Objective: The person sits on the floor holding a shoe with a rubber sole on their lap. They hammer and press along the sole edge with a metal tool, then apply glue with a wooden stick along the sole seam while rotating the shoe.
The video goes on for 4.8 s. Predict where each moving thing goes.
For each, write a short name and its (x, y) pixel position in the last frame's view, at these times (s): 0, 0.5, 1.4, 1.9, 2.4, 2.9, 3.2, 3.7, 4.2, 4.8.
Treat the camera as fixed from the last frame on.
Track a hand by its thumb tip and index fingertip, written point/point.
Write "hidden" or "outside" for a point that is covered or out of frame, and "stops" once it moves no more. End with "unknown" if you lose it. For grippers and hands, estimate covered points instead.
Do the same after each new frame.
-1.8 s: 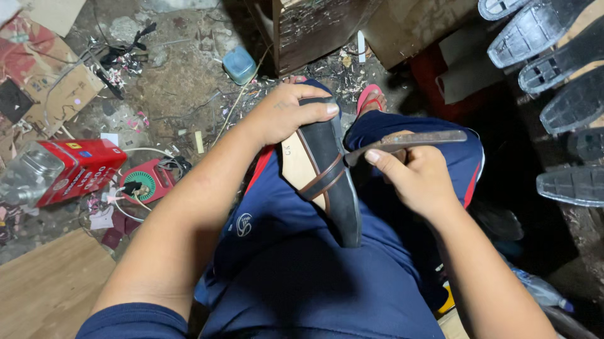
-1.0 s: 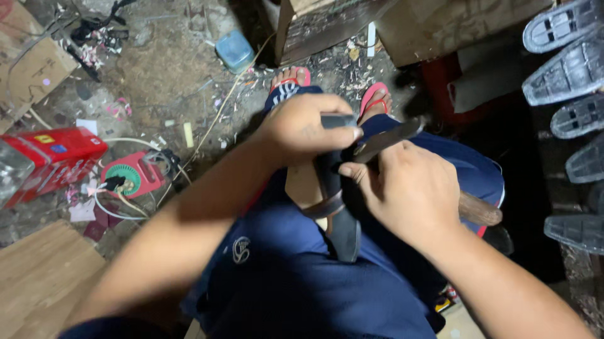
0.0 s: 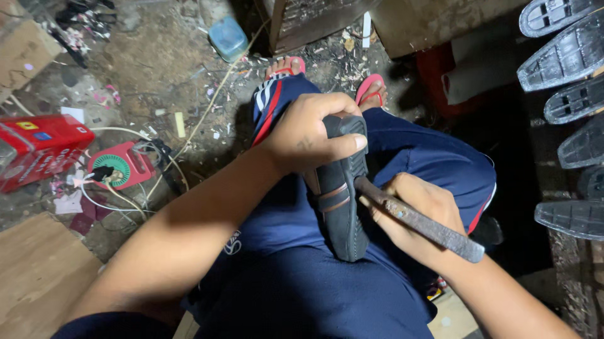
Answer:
black strap shoe on a wooden last: (342, 188) (336, 167) (349, 182) (321, 182) (320, 181) (321, 169) (326, 176) (320, 176) (323, 174) (321, 171)
cobbler's hammer with wooden handle: (408, 216) (396, 211) (424, 185) (406, 183) (392, 167) (397, 172) (410, 176) (407, 173) (407, 151) (425, 173)
left hand: (357, 144)/(356, 129) (363, 130)/(356, 109) (362, 131)/(359, 115) (353, 112)/(322, 106) (352, 118)/(332, 99) (357, 101)/(326, 100) (357, 110)/(350, 105) (339, 102)/(341, 112) (344, 100)/(348, 115) (341, 98)/(345, 110)
right hand: (366, 205)/(395, 206) (362, 185)/(381, 183) (391, 189)/(399, 183) (367, 196)/(375, 198) (351, 191)/(364, 187) (344, 185)/(374, 178) (370, 191)/(386, 188) (363, 169)/(388, 165) (362, 173)/(382, 165) (397, 200)/(399, 148)

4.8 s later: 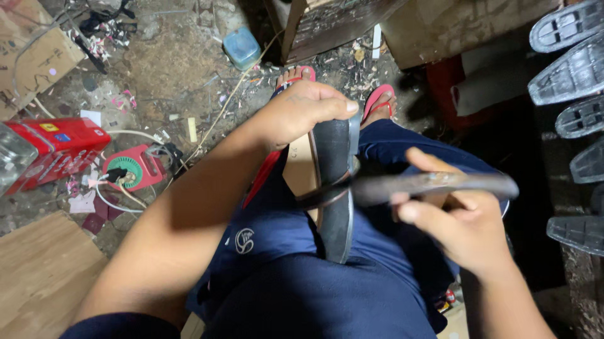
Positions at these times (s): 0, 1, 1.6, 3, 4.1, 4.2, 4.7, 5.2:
black strap shoe on a wooden last: (330, 179) (333, 179) (334, 177) (332, 179) (332, 172) (330, 172) (331, 177) (346, 190)
cobbler's hammer with wooden handle: (434, 184) (396, 207) (414, 199) (417, 187) (391, 217) (393, 214) (415, 170) (429, 184)
left hand: (352, 108)/(355, 120) (360, 109)/(361, 122) (358, 110)/(361, 123) (325, 102)/(358, 124) (338, 111)/(354, 124) (336, 108)/(360, 121) (329, 111)/(360, 130) (366, 182)/(374, 157)
right hand: (406, 210)/(409, 159) (382, 195)/(370, 167) (376, 195)/(386, 188) (378, 184)/(386, 189) (376, 201)/(388, 191) (371, 198)/(391, 196) (386, 180)/(392, 184) (392, 199)/(401, 201)

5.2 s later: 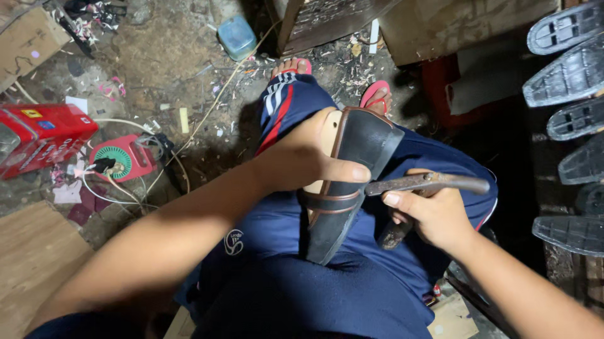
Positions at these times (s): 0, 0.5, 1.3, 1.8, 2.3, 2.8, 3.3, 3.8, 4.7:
black strap shoe on a wooden last: (342, 186) (346, 163) (347, 187) (338, 193) (340, 189) (338, 185) (343, 182) (343, 184) (293, 188)
cobbler's hammer with wooden handle: (423, 183) (428, 182) (436, 214) (409, 217) (386, 173) (384, 157) (387, 143) (417, 131) (380, 193)
left hand: (362, 179)/(370, 155) (367, 160)/(365, 124) (361, 148)/(364, 137) (351, 148)/(347, 129) (354, 149)/(357, 127) (351, 146)/(342, 118) (343, 165)/(351, 150) (347, 152)/(329, 122) (329, 148)/(325, 116)
right hand: (386, 197)/(395, 199) (377, 190)/(381, 192) (405, 207)/(408, 208) (383, 211)/(390, 208) (361, 167)/(376, 171) (364, 149)/(373, 146) (361, 142)/(377, 136) (388, 126)/(386, 116) (345, 184)/(362, 192)

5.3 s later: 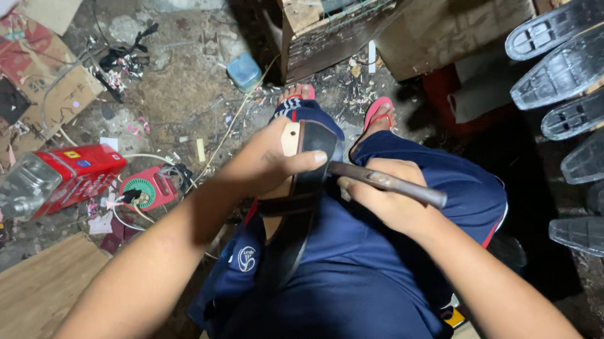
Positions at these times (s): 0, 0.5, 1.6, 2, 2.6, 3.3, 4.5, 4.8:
black strap shoe on a wooden last: (293, 200) (295, 193) (355, 221) (359, 218) (347, 217) (345, 213) stops
cobbler's hammer with wooden handle: (383, 181) (388, 162) (394, 198) (361, 131) (429, 204) (412, 186) (405, 250) (410, 235)
left hand: (322, 161)/(323, 146) (323, 156)/(307, 130) (337, 199)/(339, 159) (343, 190)/(340, 150) (343, 163)/(333, 155) (337, 156)/(333, 152) (349, 163)/(341, 156) (346, 160)/(337, 155)
right hand: (346, 184)/(354, 189) (350, 167)/(361, 174) (364, 200)/(366, 183) (337, 140)/(344, 126) (407, 212)/(403, 210) (372, 200)/(391, 184) (386, 238)/(393, 231) (386, 209)/(400, 213)

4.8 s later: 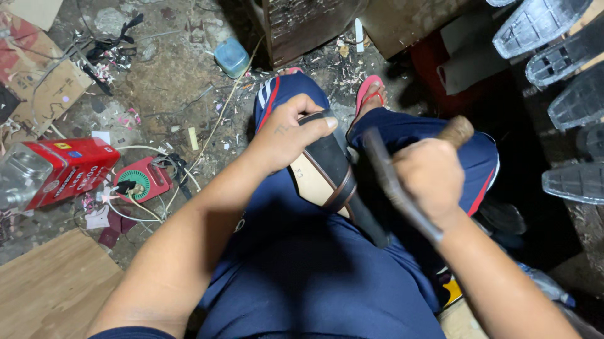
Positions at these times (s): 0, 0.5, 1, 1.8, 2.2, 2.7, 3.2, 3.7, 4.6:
black strap shoe on a wooden last: (336, 177) (333, 178) (318, 174) (335, 199) (345, 217) (357, 240) (369, 233) (337, 209) (307, 234)
cobbler's hammer with wooden handle: (398, 186) (395, 156) (448, 219) (432, 265) (487, 271) (472, 295) (558, 300) (466, 285) (446, 270)
left hand: (333, 123)/(324, 120) (325, 129)/(322, 115) (347, 110)/(333, 119) (367, 177)/(370, 163) (362, 260)/(370, 191) (369, 276)/(365, 233) (374, 269)/(387, 209) (354, 238)/(368, 201) (326, 267)/(311, 188)
right hand: (373, 164)/(387, 165) (369, 161)/(380, 154) (397, 206)/(426, 210) (383, 226)/(421, 243) (403, 259)/(433, 269) (416, 290)/(456, 281) (445, 277)/(487, 282) (389, 253)/(440, 266) (372, 262)/(414, 268)

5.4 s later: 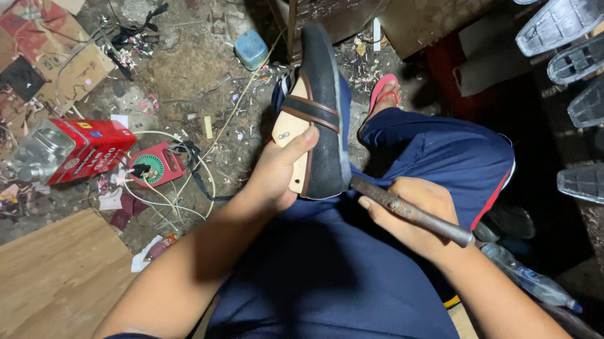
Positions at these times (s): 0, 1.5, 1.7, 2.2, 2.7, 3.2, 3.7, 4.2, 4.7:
black strap shoe on a wooden last: (316, 118) (320, 100) (319, 101) (315, 98) (315, 99) (318, 91) (319, 117) (322, 151) (321, 151)
cobbler's hammer with wooden handle: (404, 209) (388, 164) (395, 161) (394, 155) (398, 151) (399, 121) (402, 181) (406, 165) (410, 161)
left hand: (311, 132)/(321, 118) (317, 123)/(326, 114) (317, 118)/(326, 110) (314, 118)/(319, 103) (313, 123)/(319, 114) (320, 116)/(323, 105) (277, 89)/(314, 79) (322, 71)/(319, 69) (321, 75)/(317, 72)
right hand: (365, 205)/(393, 213) (347, 169)/(374, 173) (355, 165)/(383, 172) (354, 149)/(369, 161) (359, 151)/(374, 161) (361, 132)/(379, 141) (353, 198)/(378, 169) (371, 171)/(378, 176) (369, 164)/(386, 164)

